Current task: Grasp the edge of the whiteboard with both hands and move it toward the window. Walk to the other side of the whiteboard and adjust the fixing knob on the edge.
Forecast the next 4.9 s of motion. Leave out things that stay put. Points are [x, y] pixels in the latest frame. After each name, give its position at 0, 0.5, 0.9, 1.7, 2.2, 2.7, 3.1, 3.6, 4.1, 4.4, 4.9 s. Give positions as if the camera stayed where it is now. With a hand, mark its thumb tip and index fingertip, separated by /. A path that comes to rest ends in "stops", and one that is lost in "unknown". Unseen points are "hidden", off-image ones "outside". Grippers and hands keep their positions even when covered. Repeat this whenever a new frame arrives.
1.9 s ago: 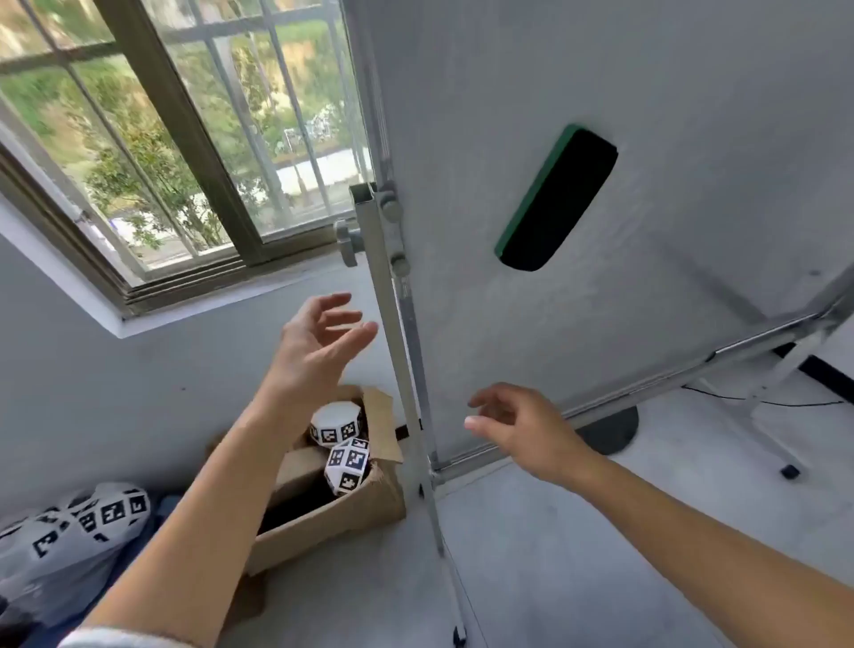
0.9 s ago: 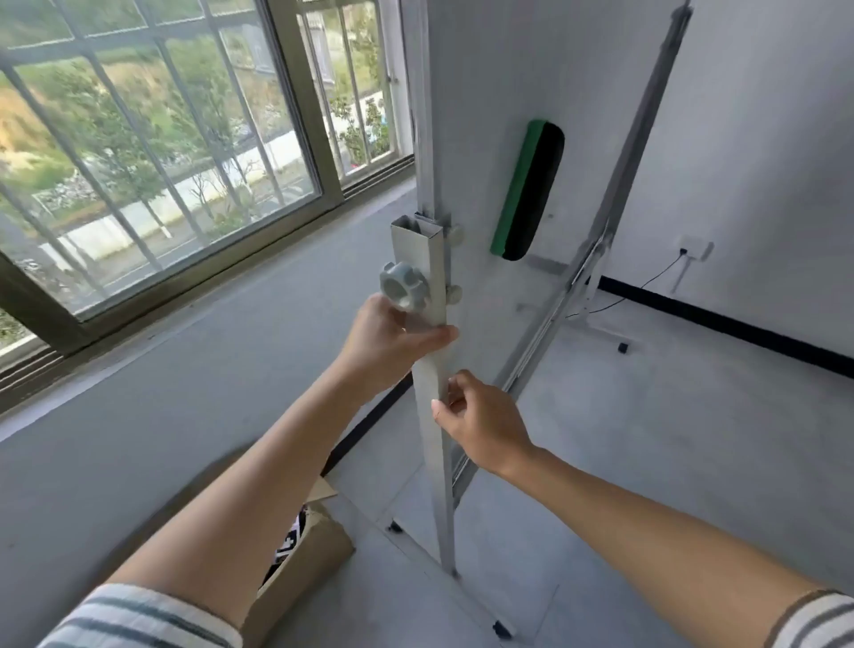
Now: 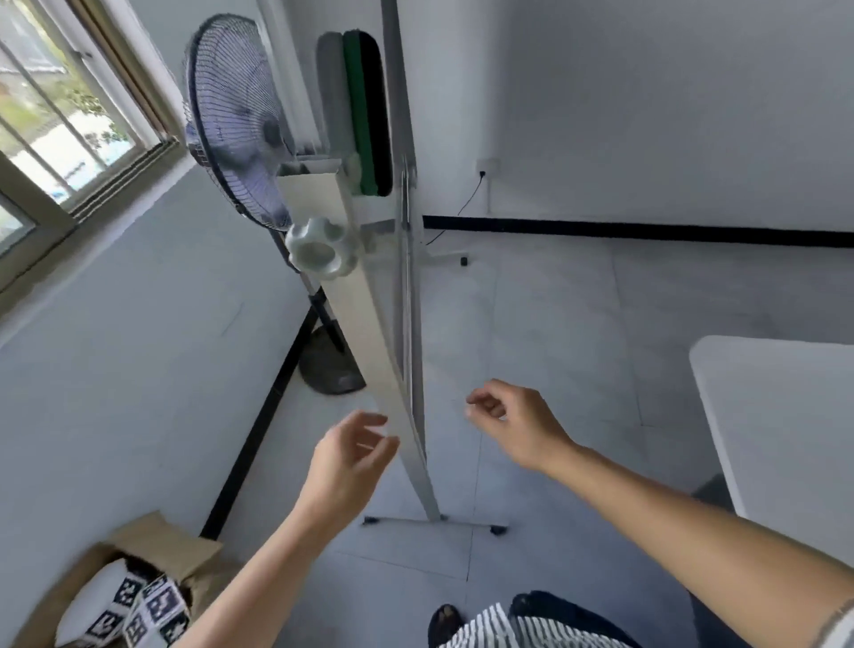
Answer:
large whiteboard on a wheeled stand: [367, 187] [367, 187] [367, 187] [367, 187] [367, 187] [367, 187] outside outside outside outside outside
left hand: [395, 436]/[393, 421] [545, 377]/[549, 369] [545, 305]/[548, 300] [488, 136]/[488, 138] [462, 102]/[460, 100] [421, 33]/[415, 33] outside outside outside outside outside
right hand: [468, 413]/[468, 410] [655, 394]/[651, 391] [695, 316]/[690, 314] [624, 136]/[621, 135] [542, 71]/[540, 72] [431, 21]/[427, 30] [404, 50]/[390, 52] [426, 54]/[410, 51] [492, 52]/[479, 49] [531, 47]/[517, 45] [607, 41]/[594, 38]

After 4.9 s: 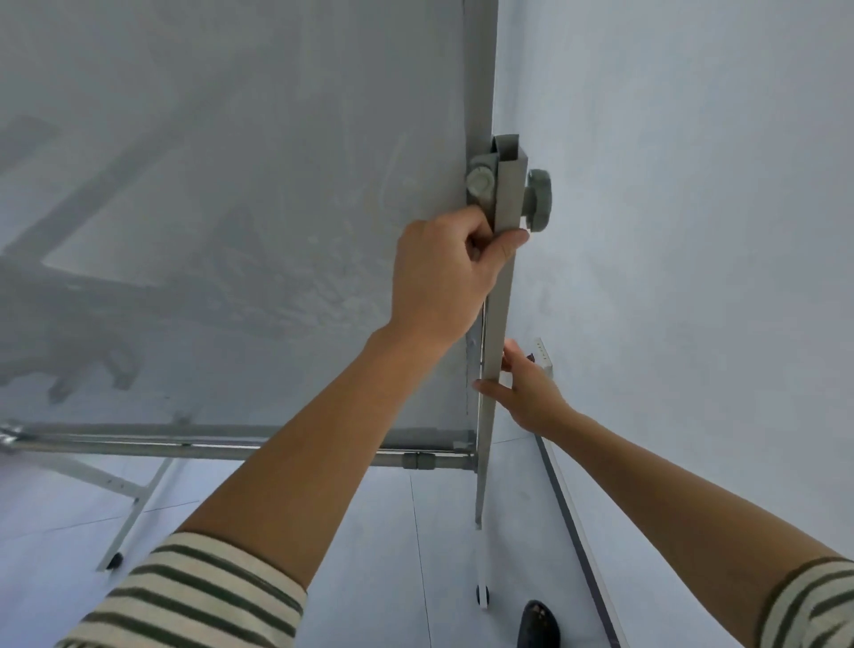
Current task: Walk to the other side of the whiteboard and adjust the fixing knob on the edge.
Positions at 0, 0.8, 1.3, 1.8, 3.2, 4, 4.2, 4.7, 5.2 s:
large whiteboard on a wheeled stand: [227, 214] outside hidden hidden hidden hidden hidden hidden hidden
left hand: [525, 231]/[487, 260] outside unknown
right hand: [474, 382]/[483, 353] outside outside unknown

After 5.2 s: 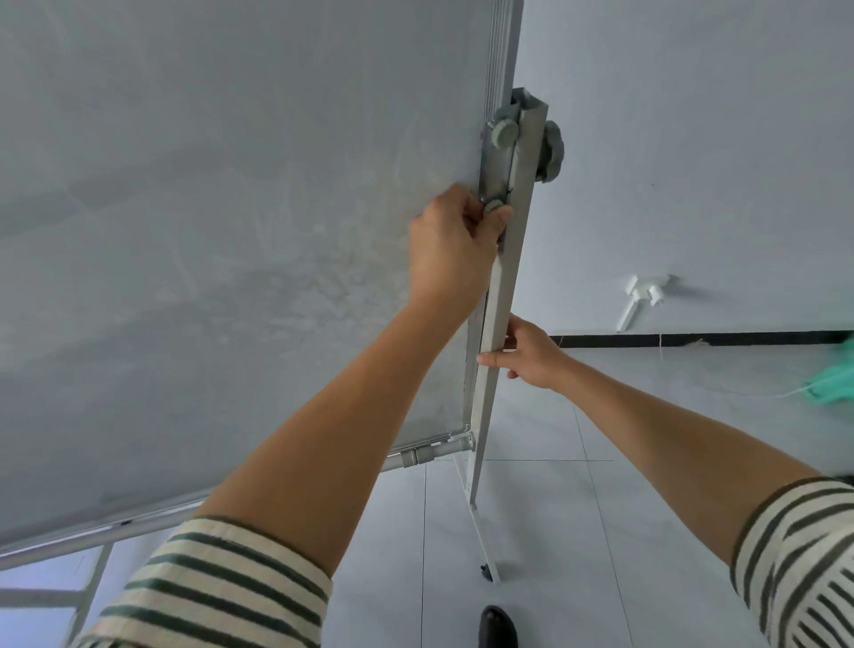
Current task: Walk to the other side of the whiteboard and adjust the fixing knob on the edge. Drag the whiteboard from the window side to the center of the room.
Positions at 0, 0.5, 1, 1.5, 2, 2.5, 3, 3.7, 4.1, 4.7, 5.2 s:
large whiteboard on a wheeled stand: [233, 240] [371, 238] [570, 250] [570, 277] [293, 264] [293, 264] [293, 264] [293, 264] [76, 214] [155, 138] [146, 94]
left hand: [498, 211]/[484, 231] [656, 204]/[641, 226] [840, 184]/outside outside [708, 511]/[690, 511] outside outside outside outside [13, 189]/[16, 171] [46, 155]/[89, 152]
right hand: [478, 357]/[480, 330] [587, 357]/[583, 331] [714, 336]/[700, 308] [828, 326]/[817, 310] [767, 455]/[765, 454] [510, 544]/[482, 516] [147, 554]/[166, 561] [112, 451]/[111, 455] [117, 366]/[158, 349] [72, 275]/[100, 258] [96, 231]/[137, 226]

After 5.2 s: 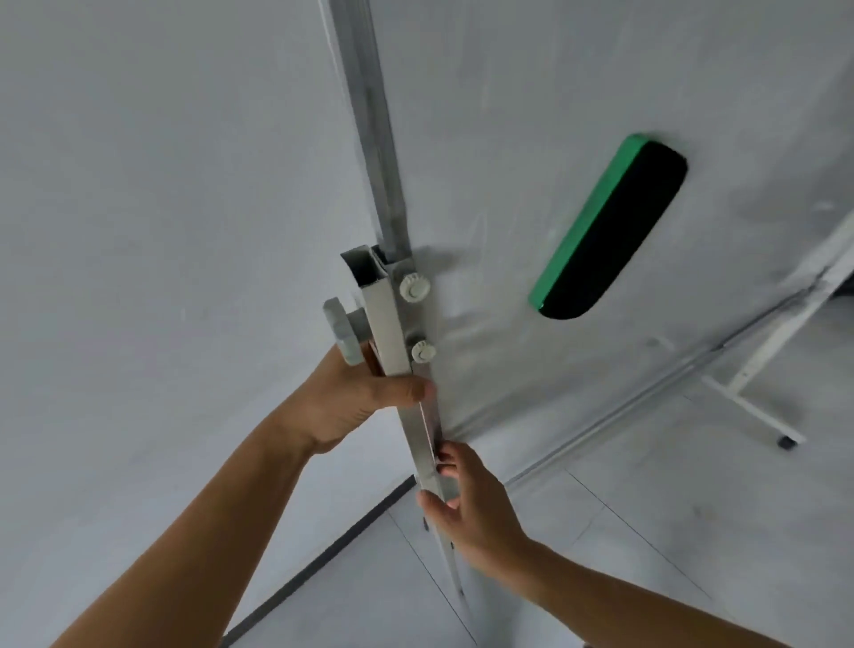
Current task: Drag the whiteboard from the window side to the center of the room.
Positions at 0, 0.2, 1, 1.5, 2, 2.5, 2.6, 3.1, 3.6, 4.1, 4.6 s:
large whiteboard on a wheeled stand: [627, 200] [671, 163] outside outside outside outside outside outside outside outside outside
left hand: [432, 394]/[421, 360] [455, 383]/[456, 348] [749, 390]/[748, 344] outside outside outside outside outside outside outside outside
right hand: [416, 490]/[431, 443] [422, 456]/[451, 438] [622, 448]/[649, 450] [744, 428]/[769, 441] [754, 382]/[778, 397] [744, 284]/[759, 302] [759, 271]/[782, 285] outside outside outside outside

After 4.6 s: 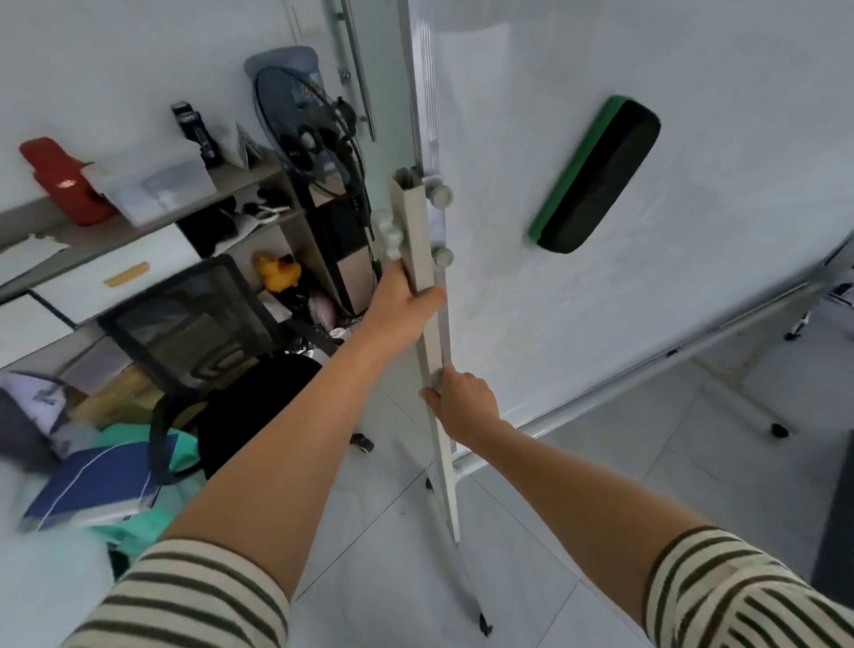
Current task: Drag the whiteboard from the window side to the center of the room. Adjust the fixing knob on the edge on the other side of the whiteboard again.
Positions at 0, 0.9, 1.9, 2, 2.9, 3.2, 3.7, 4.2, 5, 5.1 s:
large whiteboard on a wheeled stand: [634, 187] [489, 110] [631, 176] [631, 176] [631, 176] [631, 176] [795, 14] [757, 25] [653, 21] [645, 20]
left hand: [441, 289]/[439, 276] [369, 157]/[364, 146] [355, 224]/[358, 217] [369, 256]/[375, 255] [614, 261]/[616, 260] [711, 181]/[716, 178] [813, 111]/[823, 98] [778, 105]/[784, 88] [678, 83]/[672, 67] [669, 79]/[661, 65]
right hand: [425, 385]/[441, 386] [368, 236]/[382, 238] [389, 248]/[397, 252] [410, 267]/[419, 272] [708, 320]/[708, 325] [803, 231]/[806, 234] outside outside [737, 54]/[739, 63] [723, 51]/[722, 59]

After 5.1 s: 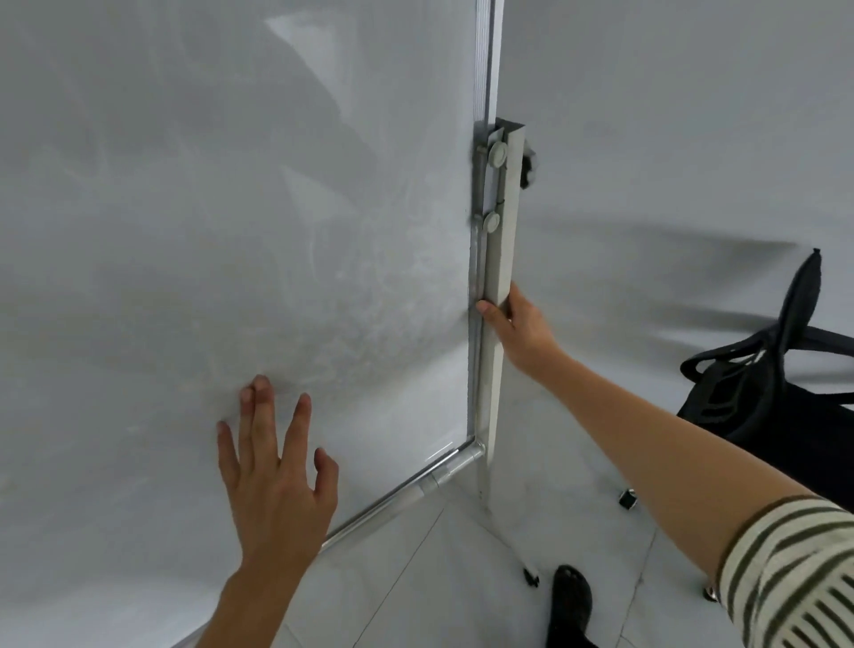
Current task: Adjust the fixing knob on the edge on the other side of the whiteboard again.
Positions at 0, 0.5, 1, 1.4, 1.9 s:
large whiteboard on a wheeled stand: [227, 281] [207, 205] [174, 147] [158, 126] [134, 117]
left hand: [312, 446]/[294, 396] [349, 226]/[330, 209] [326, 124]/[313, 120] [290, 102]/[279, 103] [255, 87]/[252, 92]
right hand: [482, 302]/[491, 304] [397, 224]/[400, 222] [345, 209]/[346, 200] [313, 187]/[312, 177] [286, 177]/[282, 169]

